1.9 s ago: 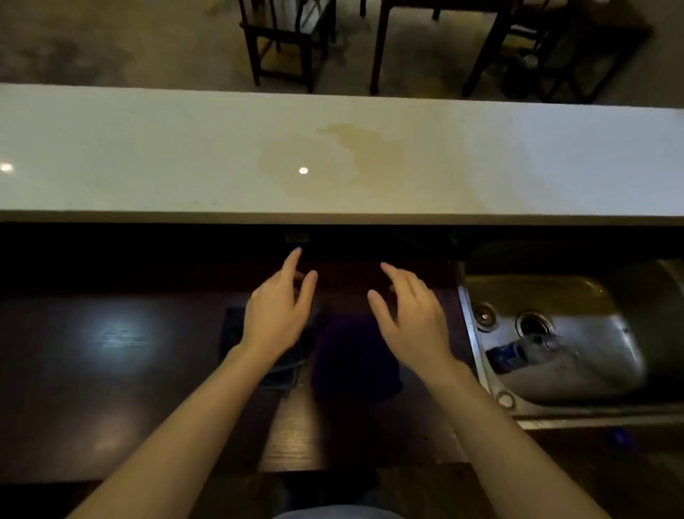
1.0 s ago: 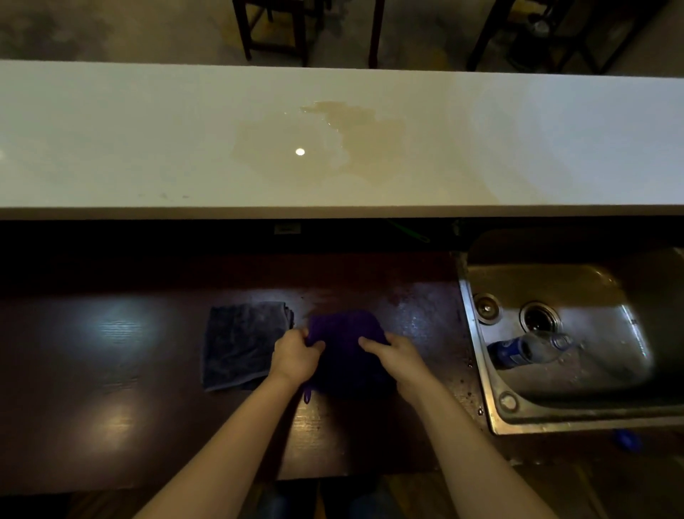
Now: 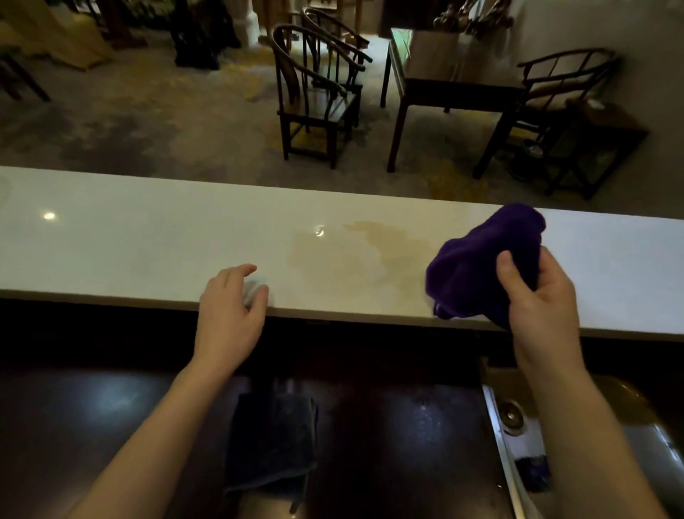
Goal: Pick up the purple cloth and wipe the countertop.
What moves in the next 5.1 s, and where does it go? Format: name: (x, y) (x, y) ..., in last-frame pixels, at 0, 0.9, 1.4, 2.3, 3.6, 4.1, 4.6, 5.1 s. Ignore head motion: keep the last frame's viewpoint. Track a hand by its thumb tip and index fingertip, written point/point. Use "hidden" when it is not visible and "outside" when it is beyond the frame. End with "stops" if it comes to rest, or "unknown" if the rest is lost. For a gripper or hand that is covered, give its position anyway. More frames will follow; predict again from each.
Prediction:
purple cloth: (487, 265) (357, 264) (290, 267) (456, 255) (284, 219) (318, 233) (432, 245) (355, 269)
left hand: (262, 289)/(253, 271) (262, 294)/(248, 273) (238, 301)/(235, 273) (247, 299)/(240, 275) (256, 295)/(244, 268) (254, 297)/(232, 275) stops
right hand: (501, 250)/(502, 235) (337, 281)/(343, 267) (255, 293)/(254, 264) (429, 262)/(434, 244) (260, 233)/(256, 220) (301, 251)/(292, 238) (412, 253)/(411, 237) (327, 289)/(329, 263)

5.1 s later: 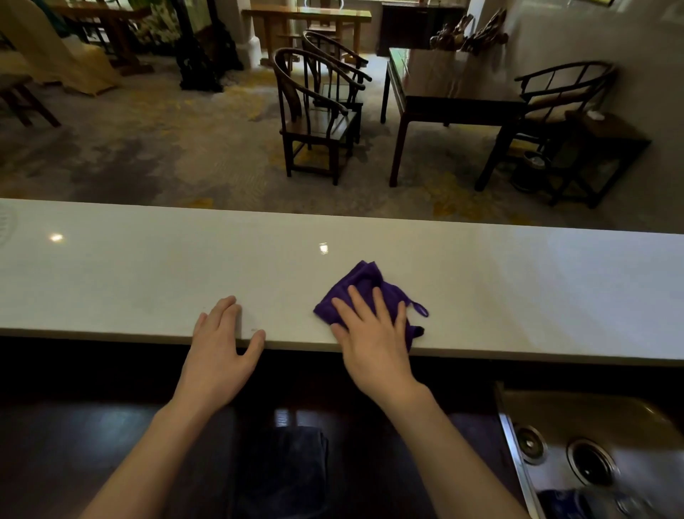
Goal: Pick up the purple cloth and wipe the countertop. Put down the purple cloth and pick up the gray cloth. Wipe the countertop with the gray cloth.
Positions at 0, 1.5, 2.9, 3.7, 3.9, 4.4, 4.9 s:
purple cloth: (366, 303) (391, 434) (402, 504) stops
gray cloth: (282, 471) (282, 471) (288, 467) (294, 442) (302, 414) (414, 330) (522, 313)
left hand: (259, 333)/(239, 310) (351, 352)/(366, 358) (255, 482)/(229, 470) (250, 437)/(248, 448) (259, 407)/(259, 409) (286, 336)/(278, 313) (261, 339)/(242, 325)
right hand: (336, 320)/(338, 292) (437, 386)/(407, 380) (310, 465)/(319, 427) (291, 435)/(296, 419) (305, 415)/(294, 407) (446, 326)/(431, 310) (497, 328)/(504, 300)

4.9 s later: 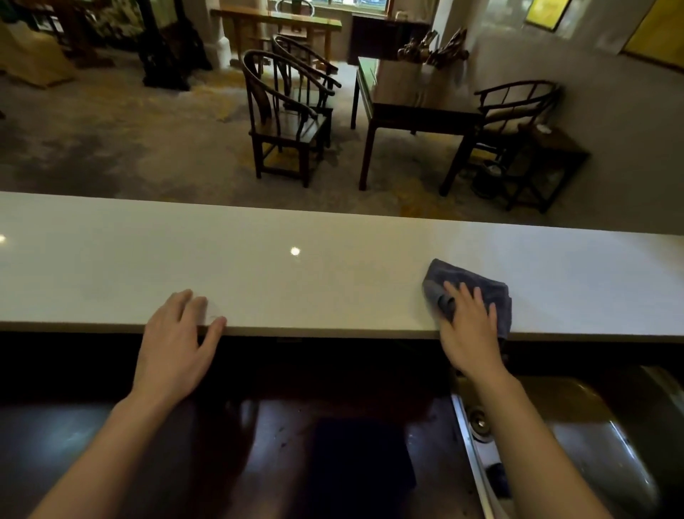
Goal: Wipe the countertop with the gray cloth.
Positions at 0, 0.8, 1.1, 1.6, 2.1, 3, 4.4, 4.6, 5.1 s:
gray cloth: (468, 300) (313, 299) (234, 302) (285, 286) (405, 276) (300, 238) (399, 266) (408, 257) (303, 239)
left hand: (219, 324)/(201, 312) (216, 340)/(186, 294) (196, 350)/(168, 294) (207, 346)/(194, 301) (207, 350)/(194, 308) (221, 329)/(197, 306) stops
right hand: (442, 310)/(449, 286) (280, 327)/(286, 283) (204, 342)/(190, 296) (285, 321)/(267, 280) (395, 305)/(390, 269) (275, 253)/(280, 236) (392, 286)/(390, 259) (389, 265)/(395, 242) (277, 254)/(279, 235)

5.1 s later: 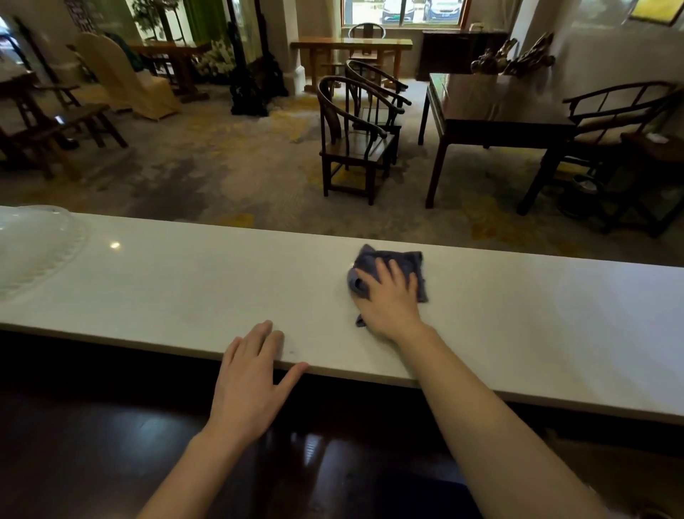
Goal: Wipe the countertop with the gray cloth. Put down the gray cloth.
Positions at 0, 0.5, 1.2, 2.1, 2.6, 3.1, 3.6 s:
gray cloth: (388, 277) (337, 312) (496, 357) (392, 385) (318, 505) outside outside
left hand: (302, 364)/(279, 340) (302, 365)/(278, 337) (301, 364)/(279, 337) (353, 352)/(363, 350) (293, 470)/(297, 463) (288, 507)/(276, 496) (292, 489)/(272, 452)
right hand: (356, 289)/(358, 268) (310, 353)/(309, 305) (465, 373)/(467, 336) (436, 341)/(403, 339) (333, 497)/(335, 466) (326, 518)/(338, 493) (336, 515)/(349, 495)

